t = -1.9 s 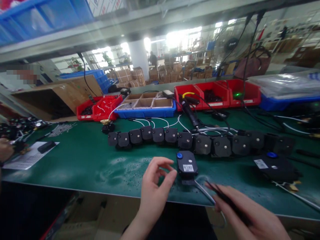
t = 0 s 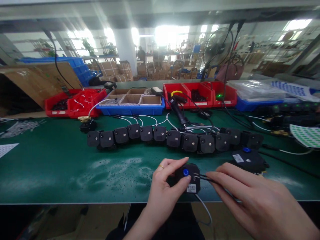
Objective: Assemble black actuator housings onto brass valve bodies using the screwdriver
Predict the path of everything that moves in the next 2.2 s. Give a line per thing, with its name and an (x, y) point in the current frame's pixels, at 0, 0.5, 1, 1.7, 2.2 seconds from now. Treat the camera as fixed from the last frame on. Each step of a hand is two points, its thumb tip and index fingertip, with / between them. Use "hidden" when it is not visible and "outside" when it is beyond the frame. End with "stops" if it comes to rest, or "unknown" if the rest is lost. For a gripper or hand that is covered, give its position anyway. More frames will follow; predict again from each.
black actuator with brass valve and cable: (189, 179) (188, 178) (190, 179) (186, 173) (183, 169)
black tweezers: (210, 179) (205, 179) (204, 176) (203, 171) (195, 166)
round blue sticker: (186, 172) (185, 171) (189, 174) (183, 166) (177, 160)
left hand: (187, 177)/(189, 159) (186, 177)/(181, 156) (189, 178)/(188, 159) (185, 169)/(182, 155) (184, 166)/(179, 152)
right hand: (219, 181)/(210, 180) (213, 185)/(201, 180) unknown

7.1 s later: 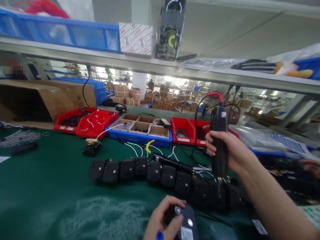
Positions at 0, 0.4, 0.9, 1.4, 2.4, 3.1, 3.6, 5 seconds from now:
black actuator with brass valve and cable: hidden (185, 233) (183, 230) (188, 237) (189, 234) (191, 234) (192, 236) hidden
round blue sticker: hidden (158, 232) (155, 230) (159, 239) (163, 236) (165, 235) (166, 238) hidden
black electric screwdriver with red cord sleeve: (219, 141) (258, 219) (237, 216) (261, 221) (230, 153) (222, 165) (222, 168) (222, 174)
right hand: (207, 131)/(205, 131) (266, 182)/(237, 180) (253, 182)/(220, 178) (287, 191)/(235, 184) (242, 143)/(212, 150) (263, 147)/(202, 168) (251, 145)/(204, 167) (202, 173)/(201, 173)

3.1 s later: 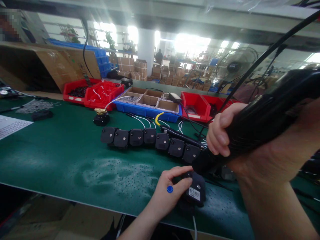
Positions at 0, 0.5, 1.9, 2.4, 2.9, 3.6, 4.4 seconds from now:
black actuator with brass valve and cable: (194, 191) (195, 192) hidden hidden (181, 199) (173, 192) (178, 190)
round blue sticker: (170, 189) (171, 191) hidden hidden (152, 207) (149, 199) (133, 172)
black electric screwdriver with red cord sleeve: (260, 123) (258, 127) (245, 140) (202, 175) (219, 190) (230, 203) (230, 203)

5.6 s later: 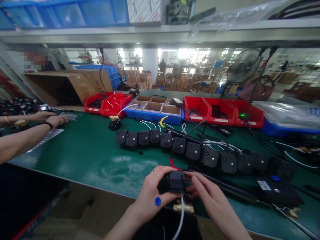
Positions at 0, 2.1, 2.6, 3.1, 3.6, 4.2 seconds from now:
round blue sticker: (158, 201) hidden hidden hidden (155, 197) (167, 154)
black electric screwdriver with red cord sleeve: (225, 186) (225, 186) (225, 186) (225, 186) (225, 186) (217, 180)
black electric screwdriver with yellow cord sleeve: (185, 138) (185, 138) (185, 138) (192, 125) (200, 135) (193, 137)
right hand: (191, 177)/(183, 175) (200, 114)/(202, 115) (192, 132)/(196, 132) (186, 129)/(188, 126) (198, 138)/(198, 135) (193, 137)/(195, 135)

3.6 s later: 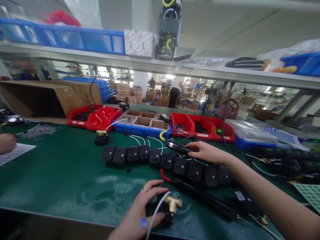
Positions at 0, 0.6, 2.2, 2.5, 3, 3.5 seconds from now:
black actuator with brass valve and cable: (166, 208) (164, 206) hidden (165, 209) (166, 197) hidden
round blue sticker: (143, 223) (157, 171) hidden (146, 222) (165, 209) outside
black electric screwdriver with red cord sleeve: (205, 198) (202, 196) (222, 158) hidden hidden hidden
black electric screwdriver with yellow cord sleeve: (187, 151) (180, 152) (178, 152) (179, 140) (209, 137) (199, 173)
left hand: (161, 214)/(167, 191) (167, 169)/(161, 173) unknown
right hand: (185, 154)/(185, 151) (181, 153)/(183, 150) (176, 150)/(178, 147) (173, 138)/(176, 136) (205, 128)/(206, 125) (219, 153)/(188, 152)

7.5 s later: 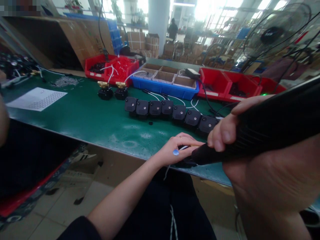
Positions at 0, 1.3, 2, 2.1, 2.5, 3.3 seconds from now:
black actuator with brass valve and cable: (186, 156) hidden (186, 149) (186, 149) (186, 150) (189, 150)
round blue sticker: (176, 152) (196, 176) (167, 161) (168, 160) (168, 159) (178, 164)
black electric screwdriver with yellow cord sleeve: hidden hidden hidden outside (308, 99) outside
left hand: (198, 150)/(204, 151) (210, 157)/(208, 153) (193, 155)/(194, 154) (193, 155)/(195, 152) (193, 158)/(197, 146) (192, 147)/(194, 140)

